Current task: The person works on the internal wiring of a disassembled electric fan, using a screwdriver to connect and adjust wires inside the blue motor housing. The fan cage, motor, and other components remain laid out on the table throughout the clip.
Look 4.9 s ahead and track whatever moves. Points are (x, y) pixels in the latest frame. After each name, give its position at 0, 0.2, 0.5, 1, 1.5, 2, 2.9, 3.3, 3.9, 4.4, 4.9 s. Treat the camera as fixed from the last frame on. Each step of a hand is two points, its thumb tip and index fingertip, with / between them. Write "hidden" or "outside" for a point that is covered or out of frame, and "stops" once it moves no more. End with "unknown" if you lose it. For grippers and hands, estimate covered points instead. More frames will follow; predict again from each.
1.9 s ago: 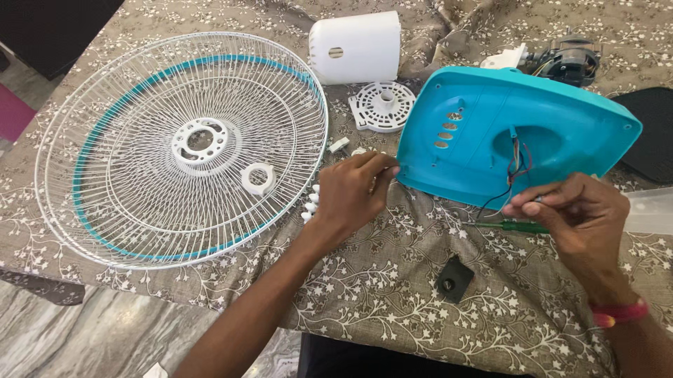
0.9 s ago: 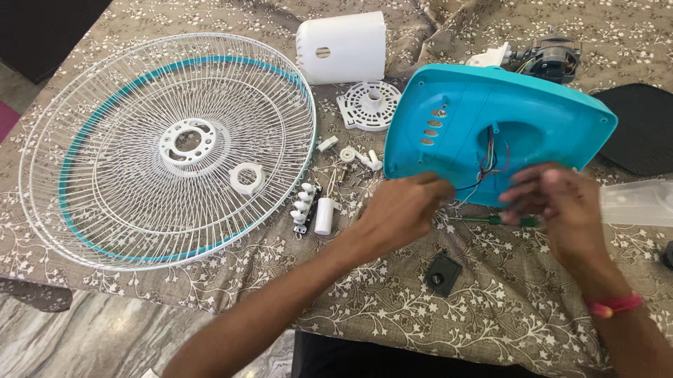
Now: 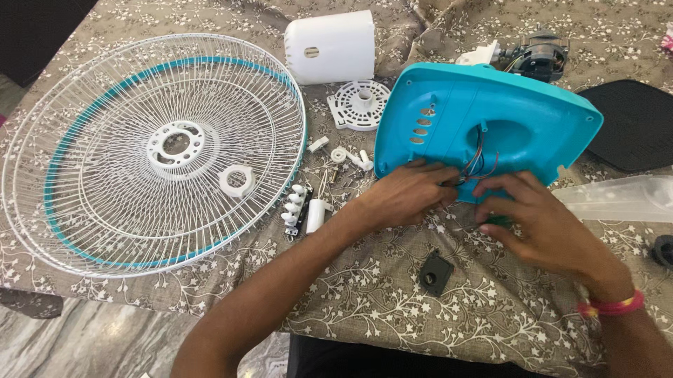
green-handled screwdriver: (494, 219) (539, 192) (503, 202) (495, 203) (488, 185) (480, 189) (475, 190) (472, 191) (477, 187) (471, 186) (464, 189)
left hand: (439, 208)/(451, 201) (441, 207)/(457, 203) (441, 202)/(459, 198) (442, 202)/(464, 194) (441, 209)/(446, 204) (441, 209)/(445, 203) (440, 207)/(447, 200) (442, 208)/(450, 198) (466, 221)/(462, 200) (454, 210)/(445, 201) (458, 209)/(457, 204)
right hand: (479, 236)/(481, 225) (556, 182)/(545, 184) (495, 212)/(501, 190) (499, 210)/(494, 194) (497, 180)/(495, 167) (479, 190)/(491, 174) (476, 192)/(488, 174) (465, 199)/(477, 180) (466, 193)/(481, 178) (457, 194)/(477, 177) (601, 91)/(609, 147)

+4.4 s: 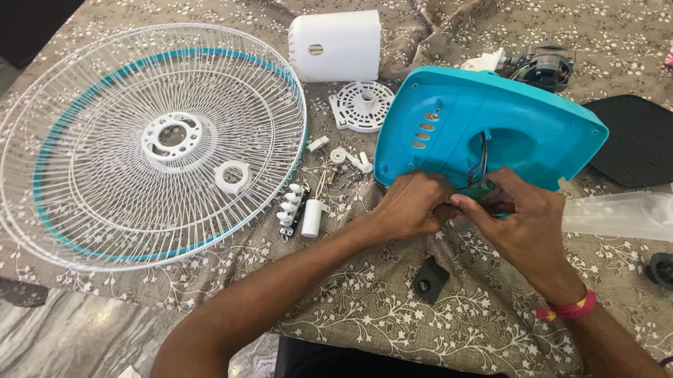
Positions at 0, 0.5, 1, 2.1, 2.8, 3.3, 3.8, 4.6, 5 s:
green-handled screwdriver: (472, 194) (466, 197) (465, 199) (471, 192) (463, 178) (478, 176) (471, 207) (501, 195) (500, 197)
left hand: (452, 217)/(443, 207) (456, 216)/(455, 210) (450, 216)/(455, 213) (457, 217)/(457, 209) (463, 202)/(462, 200) (454, 207)/(462, 200) (438, 208)/(458, 204) (447, 202)/(453, 196) (445, 203)/(450, 196)
right hand: (456, 201)/(477, 184) (608, 104)/(613, 161) (506, 146)/(539, 172) (543, 109)/(577, 138) (503, 139)/(512, 152) (466, 190)/(478, 197) (457, 230)/(482, 233) (463, 211)/(465, 203) (459, 208)/(463, 201)

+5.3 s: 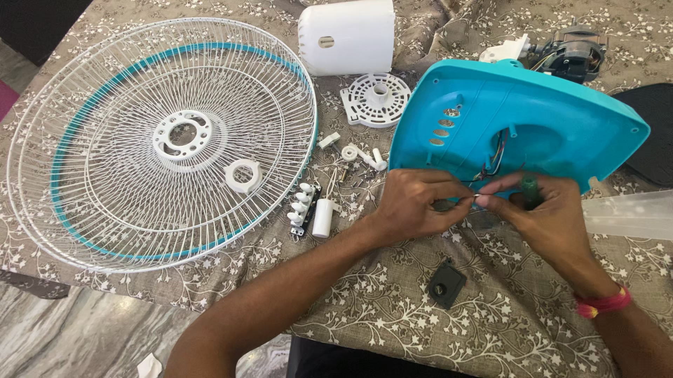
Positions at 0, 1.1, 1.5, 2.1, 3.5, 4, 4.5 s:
green-handled screwdriver: (530, 193) (508, 196) (524, 202) (522, 205) (555, 195) (551, 202) (547, 195)
left hand: (467, 201)/(468, 198) (473, 204)/(457, 209) (464, 204)/(463, 198) (473, 209)/(471, 205) (476, 204)/(481, 193) (474, 203)/(474, 194) (476, 196)/(479, 183)
right hand: (482, 202)/(486, 192) (483, 191)/(479, 208) (483, 200)/(482, 190) (485, 199)/(479, 202) (489, 205)/(494, 200) (488, 205)/(494, 195) (492, 194)/(492, 190)

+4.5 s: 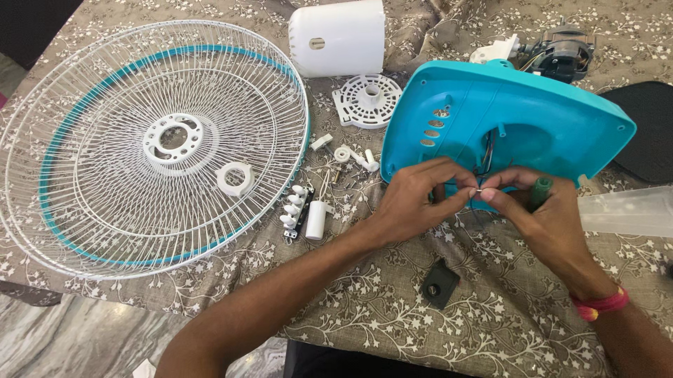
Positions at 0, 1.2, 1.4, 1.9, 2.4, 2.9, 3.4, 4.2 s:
green-handled screwdriver: (538, 194) (531, 204) (521, 209) (524, 208) (515, 216) (528, 197) (553, 182) (544, 196)
right hand: (485, 193)/(484, 190) (484, 191)/(485, 180) (483, 192)/(485, 182) (485, 190)/(487, 181) (479, 199)/(488, 188) (488, 195)/(484, 195) (513, 175)/(504, 186) (485, 202)/(486, 192)

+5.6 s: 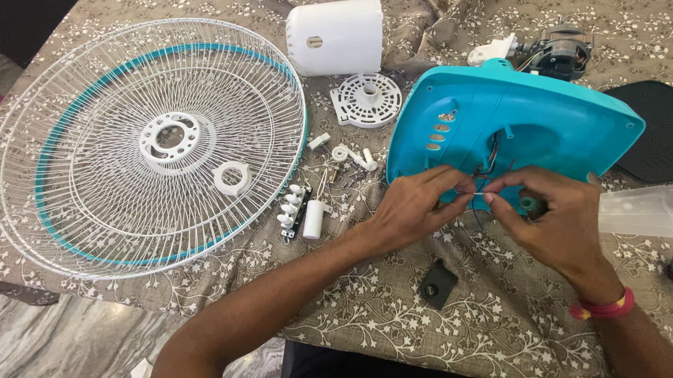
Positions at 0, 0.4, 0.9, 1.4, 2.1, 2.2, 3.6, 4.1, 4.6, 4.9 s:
green-handled screwdriver: (531, 205) (520, 200) (517, 200) (532, 205) (539, 202) (537, 198) (522, 198) (535, 194) (532, 205) (542, 192)
right hand: (491, 197)/(494, 188) (484, 190)/(486, 188) (487, 188)/(483, 200) (486, 200)/(486, 192) (486, 200)/(488, 192) (484, 197)/(481, 189) (485, 197)/(481, 196) (494, 192)/(486, 185) stops

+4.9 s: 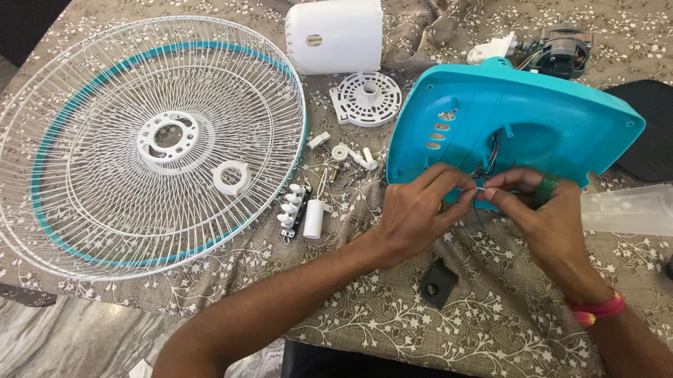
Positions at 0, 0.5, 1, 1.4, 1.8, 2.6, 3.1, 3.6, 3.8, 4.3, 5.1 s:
green-handled screwdriver: (543, 192) (533, 196) (526, 201) (527, 197) (523, 198) (527, 197) (525, 194) (518, 199) (511, 202) (519, 197) (507, 209)
left hand: (473, 196)/(466, 186) (471, 197)/(470, 186) (453, 191)/(466, 193) (455, 199)/(469, 195) (454, 199)/(467, 193) (456, 199)/(466, 195) (454, 201)/(465, 195) (455, 208)/(463, 199) (454, 207)/(463, 202) (474, 211)/(468, 203) (466, 200)/(463, 197)
right hand: (490, 192)/(489, 186) (487, 198)/(487, 188) (487, 206)/(487, 200) (486, 206)/(487, 200) (481, 207)/(483, 198) (484, 204)/(485, 199) (482, 209)/(488, 206) (482, 212)/(482, 209) (477, 216)/(481, 213) (482, 202)/(479, 206) (486, 196)/(481, 208)

